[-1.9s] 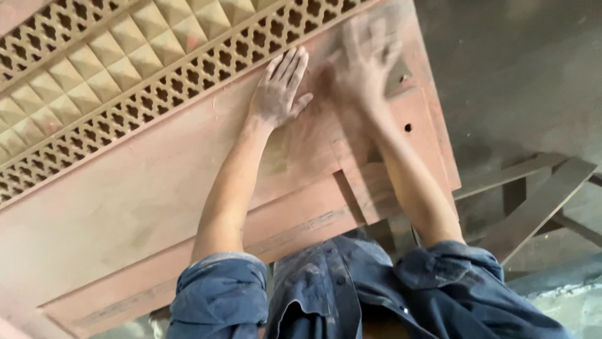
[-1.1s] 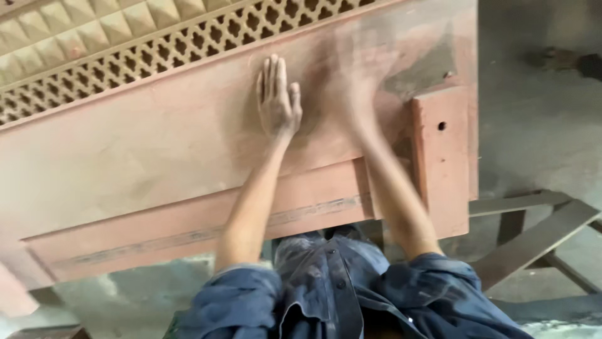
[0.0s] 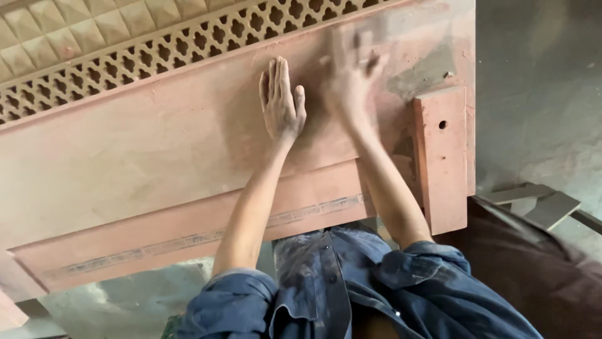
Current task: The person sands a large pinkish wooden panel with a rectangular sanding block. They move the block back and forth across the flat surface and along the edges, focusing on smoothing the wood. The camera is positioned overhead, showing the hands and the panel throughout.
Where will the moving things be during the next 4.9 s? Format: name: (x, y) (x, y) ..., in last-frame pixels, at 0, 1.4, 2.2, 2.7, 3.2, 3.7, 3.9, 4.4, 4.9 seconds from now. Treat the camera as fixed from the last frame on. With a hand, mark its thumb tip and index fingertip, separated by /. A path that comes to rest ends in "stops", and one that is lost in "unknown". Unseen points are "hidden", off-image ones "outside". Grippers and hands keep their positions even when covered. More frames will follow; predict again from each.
dark rectangular sanding block: (358, 38) (352, 44) (353, 103) (332, 132) (259, 126) (195, 134) (228, 127) (234, 159) (220, 175)
left hand: (300, 84)/(283, 60) (303, 88)/(281, 63) (185, 182)/(160, 169) (170, 192)/(145, 179) (179, 194)/(161, 174) (160, 197)/(135, 180) (161, 196)/(144, 178) (150, 201)/(129, 185) (142, 199)/(124, 182)
right hand: (338, 55)/(337, 26) (330, 83)/(338, 56) (330, 128)/(329, 102) (303, 154)/(301, 128) (232, 146)/(229, 123) (198, 170)/(189, 138) (216, 154)/(195, 125) (219, 187)/(210, 165) (214, 202)/(213, 182)

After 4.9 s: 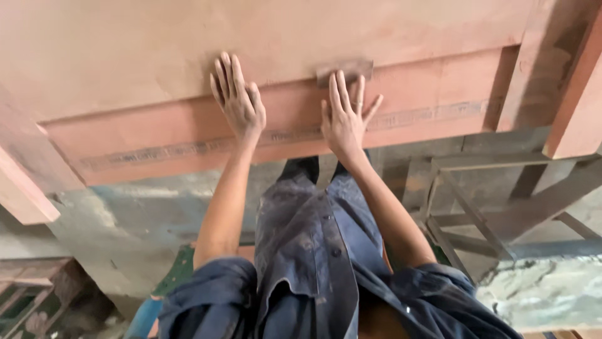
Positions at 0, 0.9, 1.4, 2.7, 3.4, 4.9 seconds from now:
dark rectangular sanding block: (344, 73) (315, 86) (308, 84) (349, 76) (256, 0) (439, 49)
left hand: (252, 85)/(235, 60) (328, 109)/(315, 81) (336, 96)/(331, 75) (371, 94)/(363, 67) (277, 10)/outside (388, 56)/(389, 23)
right hand: (325, 107)/(334, 81) (386, 73)/(403, 52) (403, 62)/(419, 40) (401, 69)/(425, 46) (403, 78)/(425, 56) (425, 75)/(437, 43)

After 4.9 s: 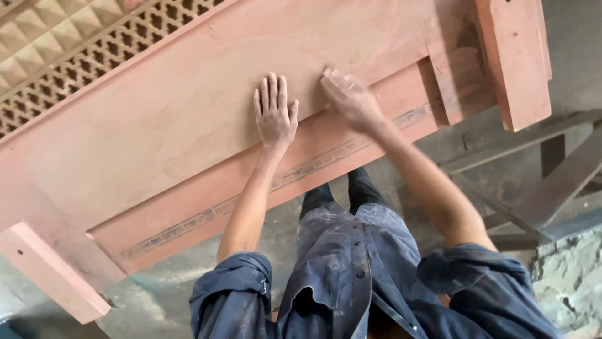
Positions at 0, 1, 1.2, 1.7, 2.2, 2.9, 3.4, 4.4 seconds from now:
dark rectangular sanding block: (334, 80) (395, 46) (324, 96) (337, 93) (364, 72) (347, 81) (326, 89) (321, 82)
left hand: (293, 103)/(279, 80) (303, 77)/(292, 54) (302, 74)/(291, 51) (302, 75)/(292, 50) (318, 96)/(323, 71) (320, 87)/(321, 60) (316, 83)/(317, 59) (303, 70)/(305, 47)
right hand: (334, 104)/(330, 77) (366, 73)/(384, 51) (320, 113)/(328, 85) (334, 102)/(341, 78) (354, 91)/(360, 66) (333, 95)/(347, 71) (313, 103)/(329, 79) (316, 98)/(324, 72)

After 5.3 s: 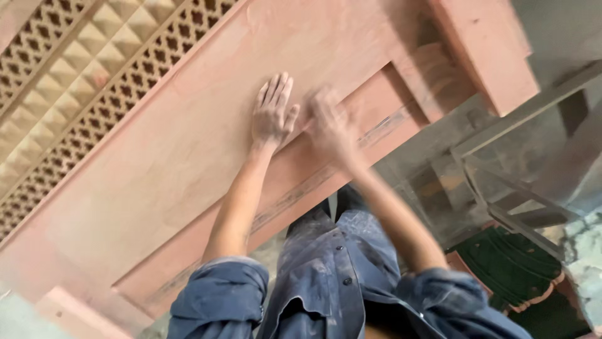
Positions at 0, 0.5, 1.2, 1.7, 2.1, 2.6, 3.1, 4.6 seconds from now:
dark rectangular sanding block: (322, 100) (365, 63) (330, 97) (353, 74) (327, 96) (340, 91) (322, 102) (322, 117)
left hand: (298, 100)/(289, 75) (297, 100)/(289, 75) (297, 99)/(287, 72) (295, 100)/(283, 75) (294, 99)/(284, 75) (293, 100)/(283, 75) (292, 97)/(284, 74) (301, 144)/(278, 125)
right hand: (313, 119)/(323, 90) (339, 92)/(357, 67) (318, 114)/(327, 87) (329, 108)/(339, 82) (322, 114)/(329, 88) (328, 109)/(334, 85) (318, 123)/(325, 96) (336, 121)/(325, 101)

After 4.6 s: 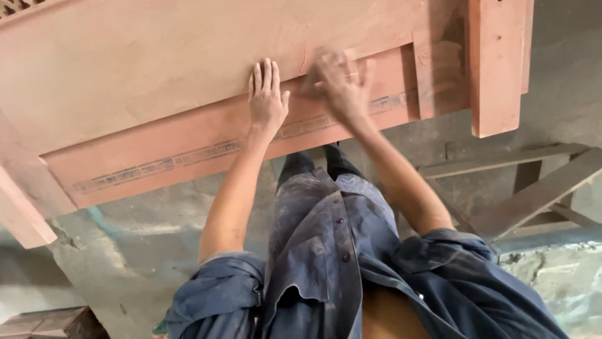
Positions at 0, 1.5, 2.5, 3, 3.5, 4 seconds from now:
dark rectangular sanding block: (323, 69) (313, 59) (257, 71) (228, 92) (240, 79) (296, 72)
left hand: (290, 91)/(274, 61) (335, 85)/(329, 58) (274, 89)/(259, 69) (249, 94)/(231, 82) (269, 86)/(257, 68) (321, 76)/(299, 55)
right hand: (335, 78)/(332, 53) (404, 50)/(427, 27) (401, 45)/(424, 25) (404, 45)/(428, 24) (407, 43)/(430, 22) (412, 50)/(436, 28)

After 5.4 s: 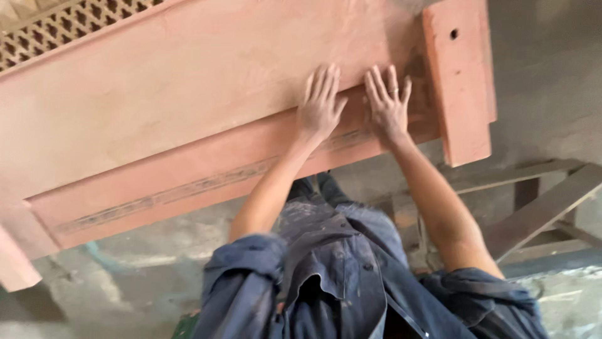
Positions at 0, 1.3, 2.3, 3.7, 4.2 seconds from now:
dark rectangular sanding block: hidden (300, 103) (308, 104) (298, 105) (338, 85)
left hand: (342, 98)/(331, 70) (307, 113)/(295, 90) (284, 119)/(273, 99) (280, 118)/(272, 97) (279, 115)/(272, 94)
right hand: (365, 96)/(367, 72) (338, 107)/(341, 81) (306, 118)/(300, 95) (315, 123)/(301, 95) (330, 114)/(321, 82)

